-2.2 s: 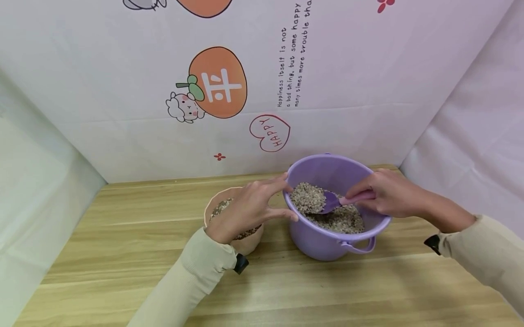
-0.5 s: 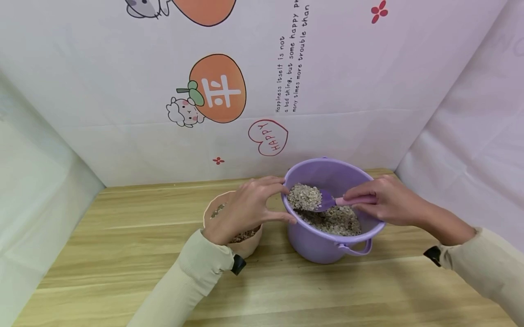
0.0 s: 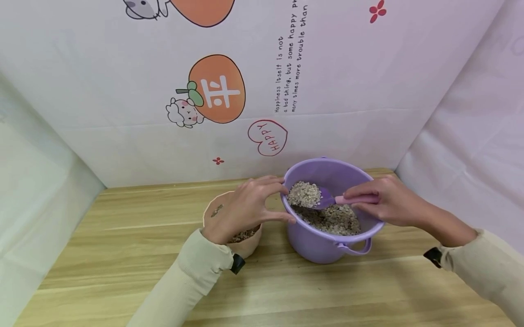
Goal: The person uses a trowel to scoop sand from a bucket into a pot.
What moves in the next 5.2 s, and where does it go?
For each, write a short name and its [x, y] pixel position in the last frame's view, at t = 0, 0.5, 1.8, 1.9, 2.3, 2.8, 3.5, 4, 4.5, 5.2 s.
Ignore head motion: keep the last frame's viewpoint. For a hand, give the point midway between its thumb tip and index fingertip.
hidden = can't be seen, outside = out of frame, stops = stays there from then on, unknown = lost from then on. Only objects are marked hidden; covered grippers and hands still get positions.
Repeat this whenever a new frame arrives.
purple trowel with pink handle: [331, 200] [333, 196] [339, 189] [339, 188] [339, 185] [334, 180] [318, 180] [307, 183] [290, 186] [270, 193]
left hand: [296, 209] [296, 209] [296, 208] [296, 208] [294, 207] [289, 206] [256, 208] [237, 214] [223, 219] [216, 228]
right hand: [353, 203] [357, 201] [362, 196] [362, 196] [364, 192] [360, 187] [344, 187] [329, 188] [314, 191] [290, 197]

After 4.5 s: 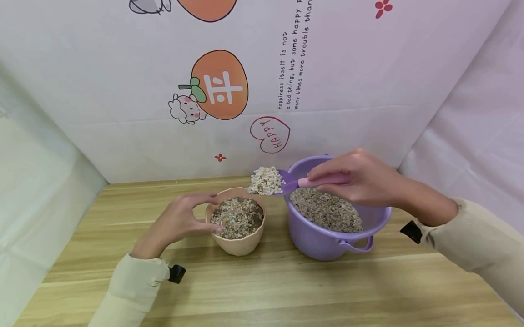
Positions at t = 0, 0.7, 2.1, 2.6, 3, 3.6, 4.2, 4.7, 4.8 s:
purple trowel with pink handle: [294, 183] [274, 190] [255, 194] [260, 195] [267, 195] [291, 178] [336, 173] [352, 183] [353, 185]
left hand: [226, 216] [219, 225] [221, 216] [221, 216] [221, 217] [219, 225] [232, 208] [252, 202] [256, 202]
right hand: [318, 189] [294, 194] [268, 196] [273, 197] [282, 196] [306, 183] [355, 176] [368, 189] [369, 191]

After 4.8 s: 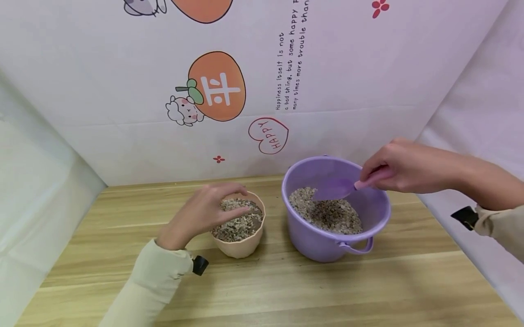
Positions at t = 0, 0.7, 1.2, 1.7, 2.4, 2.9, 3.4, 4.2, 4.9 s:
purple trowel with pink handle: [351, 186] [354, 204] [357, 211] [352, 215] [351, 215] [345, 215] [345, 213] [339, 210] [336, 208]
left hand: [255, 204] [281, 201] [295, 206] stops
right hand: [367, 192] [369, 206] [372, 213] [366, 217] [366, 216] [357, 217] [355, 214] [353, 211] [352, 209]

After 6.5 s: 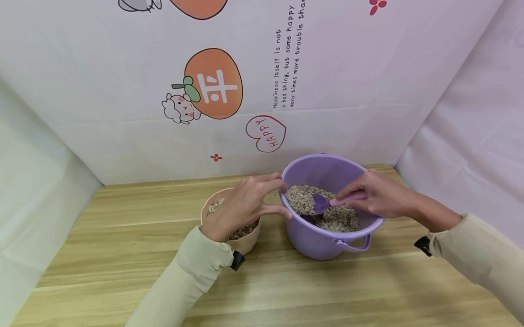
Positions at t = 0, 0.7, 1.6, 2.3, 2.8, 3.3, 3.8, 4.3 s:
purple trowel with pink handle: [327, 203] [327, 200] [330, 197] [332, 196] [334, 193] [337, 190] [340, 186] [342, 182]
right hand: [344, 204] [348, 201] [352, 200] [355, 199] [359, 198] [362, 196] [367, 192] [369, 189]

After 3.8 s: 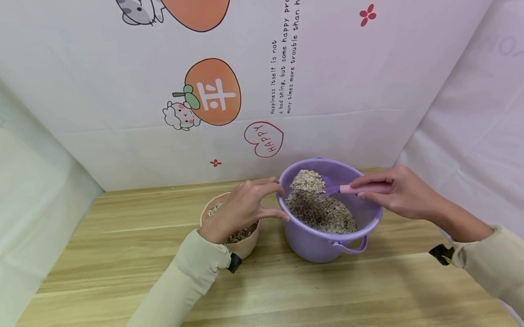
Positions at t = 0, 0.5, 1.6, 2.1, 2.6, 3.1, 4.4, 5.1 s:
purple trowel with pink handle: [336, 189] [337, 184] [333, 177] [326, 177] [311, 178] [294, 182] [263, 195] [265, 195]
left hand: [292, 208] [291, 207] [270, 203] [240, 211] [223, 222] [215, 229] stops
right hand: [361, 194] [363, 191] [360, 184] [352, 184] [338, 185] [318, 186] [282, 197] [280, 198]

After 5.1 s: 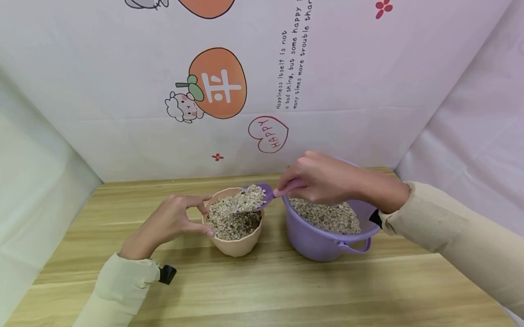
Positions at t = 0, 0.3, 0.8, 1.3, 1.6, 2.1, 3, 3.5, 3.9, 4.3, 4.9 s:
purple trowel with pink handle: [271, 193] [274, 195] [276, 196] [279, 192] [285, 188] [304, 174] [350, 181] [363, 193] [367, 200] [369, 204] [364, 206]
left hand: [215, 227] [215, 228] [215, 227] [215, 228] [215, 228] [217, 224] [247, 206] [267, 203] [287, 200] [296, 206] [298, 207]
right hand: [287, 197] [288, 199] [291, 199] [293, 195] [300, 193] [320, 181] [367, 187] [376, 196] [381, 203] [384, 206] [375, 207]

